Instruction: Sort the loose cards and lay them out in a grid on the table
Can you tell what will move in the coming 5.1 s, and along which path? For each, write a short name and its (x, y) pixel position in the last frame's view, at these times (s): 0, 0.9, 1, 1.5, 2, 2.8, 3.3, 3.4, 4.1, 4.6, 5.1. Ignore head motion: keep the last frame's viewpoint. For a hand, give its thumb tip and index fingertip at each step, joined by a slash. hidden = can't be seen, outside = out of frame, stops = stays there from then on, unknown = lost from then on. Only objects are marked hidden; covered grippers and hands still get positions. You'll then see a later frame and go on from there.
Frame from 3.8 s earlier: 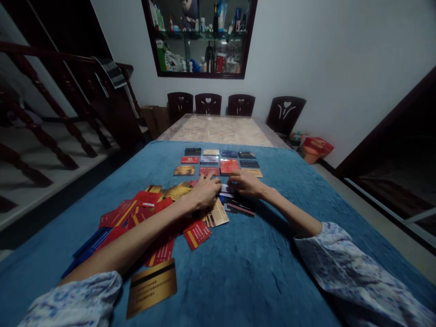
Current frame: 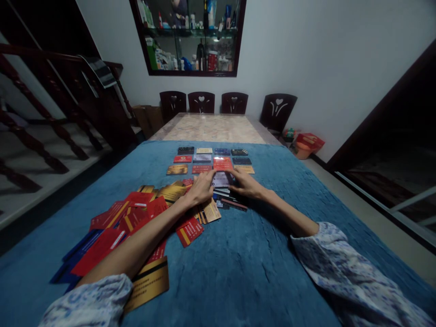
lavender card stack: (222, 179) (220, 179) (220, 179) (215, 172) (207, 163) (203, 156) stops
left hand: (211, 187)/(216, 174) (210, 187)/(213, 178) (210, 187)/(213, 178) (204, 180)/(207, 173) (197, 171)/(200, 165) (195, 163)/(197, 157) stops
right hand: (229, 187)/(221, 173) (228, 187)/(224, 177) (227, 187)/(223, 176) (223, 180)/(219, 172) (214, 171)/(216, 166) (211, 161)/(211, 156) (210, 161)/(209, 157) (210, 162)/(210, 158) (210, 163)/(205, 159) stops

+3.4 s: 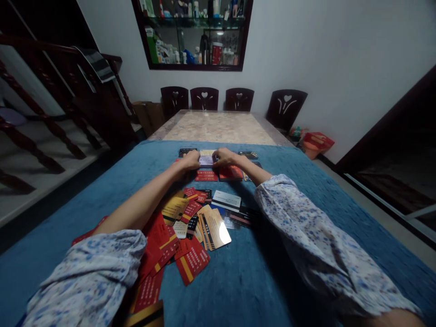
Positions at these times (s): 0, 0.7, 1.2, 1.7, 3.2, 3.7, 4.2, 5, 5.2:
black card stack with white print: (243, 213) (243, 213) (243, 213) (243, 213) (243, 213) (243, 213) (254, 212) (256, 212) (257, 212)
left hand: (197, 167)/(200, 162) (196, 167)/(201, 165) (195, 167)/(201, 165) (195, 167)/(200, 164) (216, 188)/(223, 183) (236, 213)/(243, 212) (246, 222)/(249, 219) (249, 221)/(252, 218) (249, 221)/(253, 220)
right hand: (215, 165)/(214, 161) (215, 167)/(209, 162) (216, 168)/(210, 162) (215, 167)/(210, 162) (239, 177)/(237, 181) (255, 199)/(252, 203) (260, 220)/(255, 213) (269, 224)/(255, 213) (274, 224)/(257, 214)

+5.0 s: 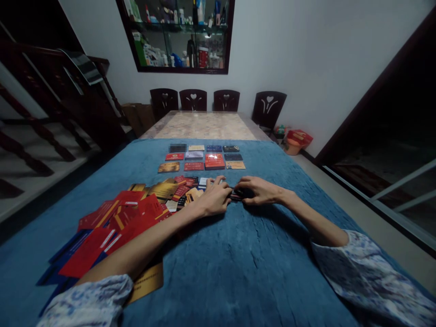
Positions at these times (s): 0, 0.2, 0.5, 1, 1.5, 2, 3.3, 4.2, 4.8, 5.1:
black card stack with white print: (236, 193) (237, 193) (237, 192) (234, 187) (232, 184) (232, 183) (230, 181) (217, 178) (203, 171) (196, 167)
left hand: (228, 199)/(231, 197) (229, 199)/(232, 199) (231, 195)/(233, 197) (223, 187)/(232, 184) (220, 187)/(227, 181) (219, 190)/(227, 181) (220, 188)/(224, 176) (204, 185)/(211, 174) (191, 178)/(196, 169) (185, 175)/(190, 166)
right hand: (244, 200)/(234, 194) (248, 200)/(236, 194) (247, 196)/(239, 195) (246, 184)/(238, 186) (244, 184)/(236, 179) (245, 190)/(234, 178) (240, 188)/(231, 173) (226, 184)/(218, 171) (210, 177)/(205, 166) (203, 175)/(200, 165)

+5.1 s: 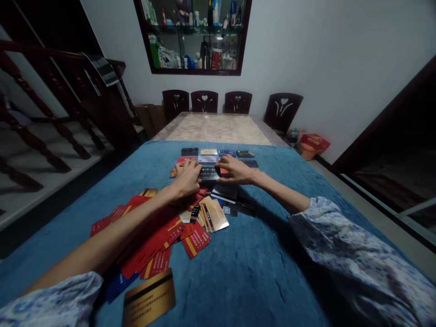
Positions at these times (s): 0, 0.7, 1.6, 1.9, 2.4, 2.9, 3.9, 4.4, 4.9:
black card stack with white print: (209, 173) (197, 164) (189, 152) stops
left hand: (198, 181)/(203, 171) (188, 172)/(195, 164) (182, 161)/(187, 155) (182, 158)/(186, 153) (183, 157)/(186, 151) (182, 156)/(186, 154) (182, 157)/(185, 156) stops
right hand: (217, 181)/(214, 170) (205, 173)/(204, 164) (197, 162)/(197, 155) (197, 157)/(195, 151) stops

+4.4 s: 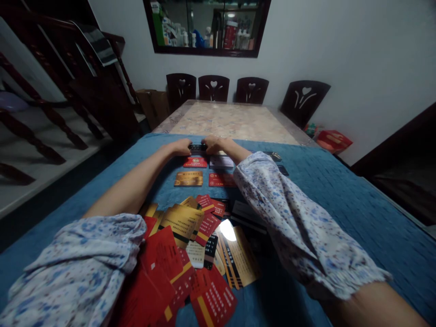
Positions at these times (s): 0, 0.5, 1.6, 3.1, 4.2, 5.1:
silver-gray cards with black stripe: (248, 216) (248, 216) (248, 216) (249, 214) (248, 204) (249, 199)
left hand: (189, 157)/(192, 152) (188, 157)/(190, 153) (199, 171)/(203, 176) (234, 211)/(242, 213) (231, 198)/(243, 197) (230, 200)/(242, 197)
right hand: (207, 154)/(203, 148) (207, 149)/(203, 140) (229, 162)/(224, 165) (256, 225)/(250, 212) unknown

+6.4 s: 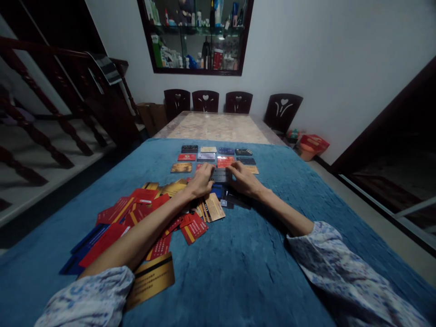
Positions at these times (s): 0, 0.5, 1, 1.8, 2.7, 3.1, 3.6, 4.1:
silver-gray cards with black stripe: (220, 175) (217, 174) (212, 168) (207, 154) stops
left hand: (211, 181)/(216, 171) (208, 179)/(215, 170) (203, 174)/(208, 167) (198, 159)/(202, 155) (198, 161)/(201, 158) (198, 162)/(201, 159) (197, 162)/(201, 159) (199, 160)/(203, 154)
right hand: (232, 180)/(223, 170) (227, 180)/(220, 169) (222, 173)/(216, 167) (215, 157)/(212, 155) (214, 160)/(211, 157) (214, 161)/(209, 158) (215, 161)/(209, 158) (215, 159)/(209, 153)

